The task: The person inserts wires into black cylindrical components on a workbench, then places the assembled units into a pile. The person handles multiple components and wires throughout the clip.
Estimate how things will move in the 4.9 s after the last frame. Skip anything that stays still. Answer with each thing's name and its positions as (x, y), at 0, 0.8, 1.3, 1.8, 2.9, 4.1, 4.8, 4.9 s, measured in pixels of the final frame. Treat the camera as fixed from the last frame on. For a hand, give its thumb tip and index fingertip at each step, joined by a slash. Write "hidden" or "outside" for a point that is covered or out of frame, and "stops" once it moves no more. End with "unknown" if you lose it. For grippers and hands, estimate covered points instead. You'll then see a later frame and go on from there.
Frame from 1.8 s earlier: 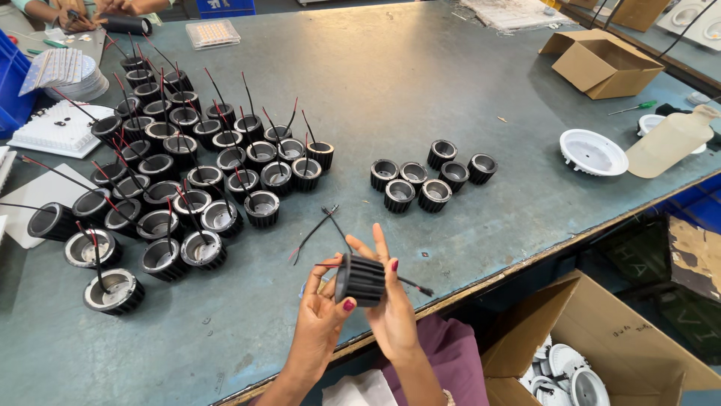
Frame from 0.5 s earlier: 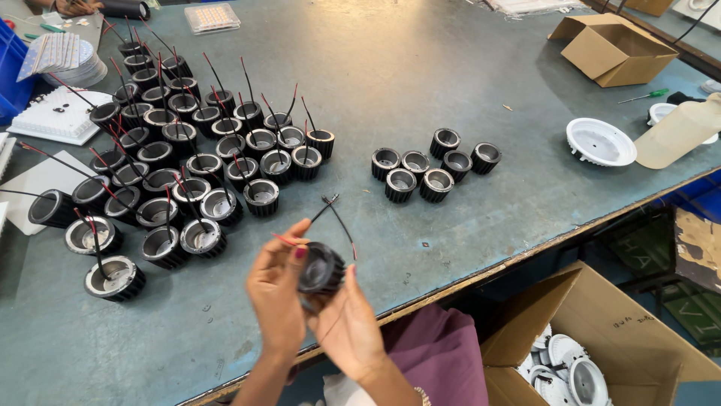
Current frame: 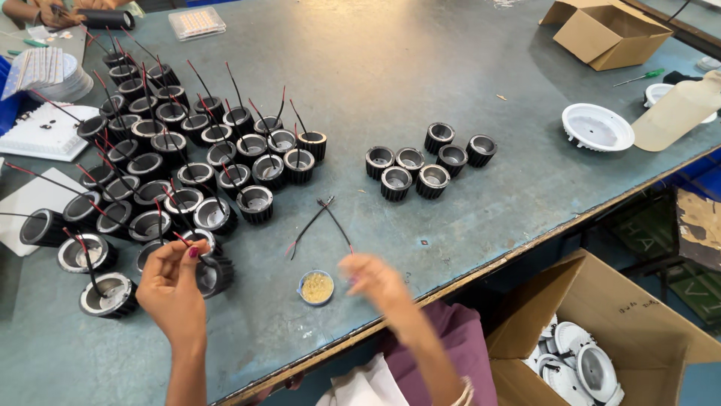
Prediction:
black finned cylindrical housing: (433, 182) (433, 182) (433, 182) (433, 182) (323, 233) (248, 214) (266, 217) (276, 219)
black and red connector wire: (194, 250) (222, 240) stops
black and red connector wire: (308, 226) (308, 226) (308, 226) (308, 226) (308, 226) (312, 219) (331, 208) (339, 212)
right hand: (358, 275)/(345, 266) (419, 228)/(416, 225) (417, 224)/(413, 221) (417, 223)/(412, 219) (352, 218)/(328, 221) (318, 225)/(334, 229) (347, 217)/(342, 219) (355, 218)/(352, 220)

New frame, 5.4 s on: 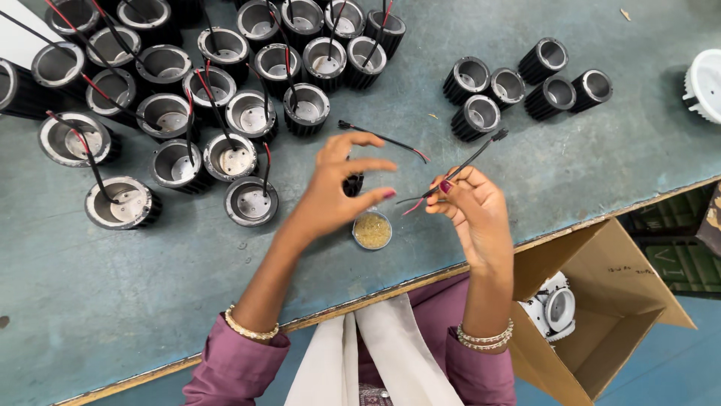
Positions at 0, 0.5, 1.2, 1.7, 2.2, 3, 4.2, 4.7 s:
black finned cylindrical housing: (350, 180) (350, 180) (350, 180) (350, 180) (334, 178) (360, 183) (367, 196) (360, 206)
black and red connector wire: (456, 171) (456, 166) (473, 193) (432, 215) (412, 219) (476, 211) (458, 227) (441, 236)
left hand: (388, 199)/(390, 171) (403, 215)/(405, 206) (400, 211)/(402, 205) (369, 201)/(330, 115) (345, 206)/(338, 151) (374, 206)/(377, 157) (385, 217)/(391, 171) (386, 218)/(392, 175)
right hand: (451, 183)/(446, 181) (431, 182)/(433, 181) (418, 202)/(415, 193) (386, 221)/(386, 213) (373, 220)/(375, 212) (427, 213)/(427, 204) (413, 194)/(416, 185) (404, 203)/(404, 187)

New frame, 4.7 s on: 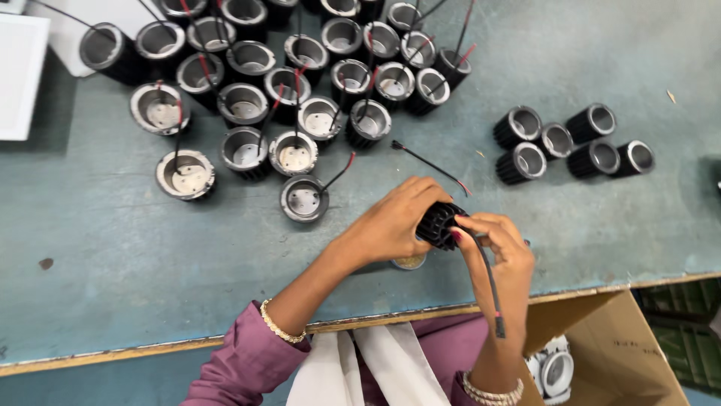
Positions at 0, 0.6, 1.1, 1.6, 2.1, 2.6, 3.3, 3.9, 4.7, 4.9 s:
black finned cylindrical housing: (442, 226) (441, 231) (441, 236) (456, 237) (469, 238) (500, 255) (457, 195) (357, 156) stops
black and red connector wire: (489, 271) (503, 264) (497, 272) (520, 265) (533, 244) (498, 225) (455, 203) (415, 171) (364, 130) (364, 130)
black and red connector wire: (433, 165) (433, 165) (433, 165) (433, 165) (433, 165) (433, 165) (433, 165) (433, 165) (514, 175) (526, 187)
left hand: (433, 243)/(448, 203) (433, 249)/(447, 208) (432, 251)/(447, 213) (443, 259)/(456, 215) (443, 261)/(459, 218) (452, 278)/(470, 227) (409, 170)/(443, 180) (423, 210)/(415, 180) (439, 204)/(443, 204) (446, 215)/(452, 213)
right hand: (456, 233)/(458, 217) (468, 226)/(488, 237) (472, 239)/(476, 229) (488, 241)/(494, 233) (503, 236)/(491, 213) (509, 237)/(488, 198) (448, 229)/(459, 202) (374, 166)/(370, 150) (499, 199)/(489, 198) (506, 209)/(497, 208)

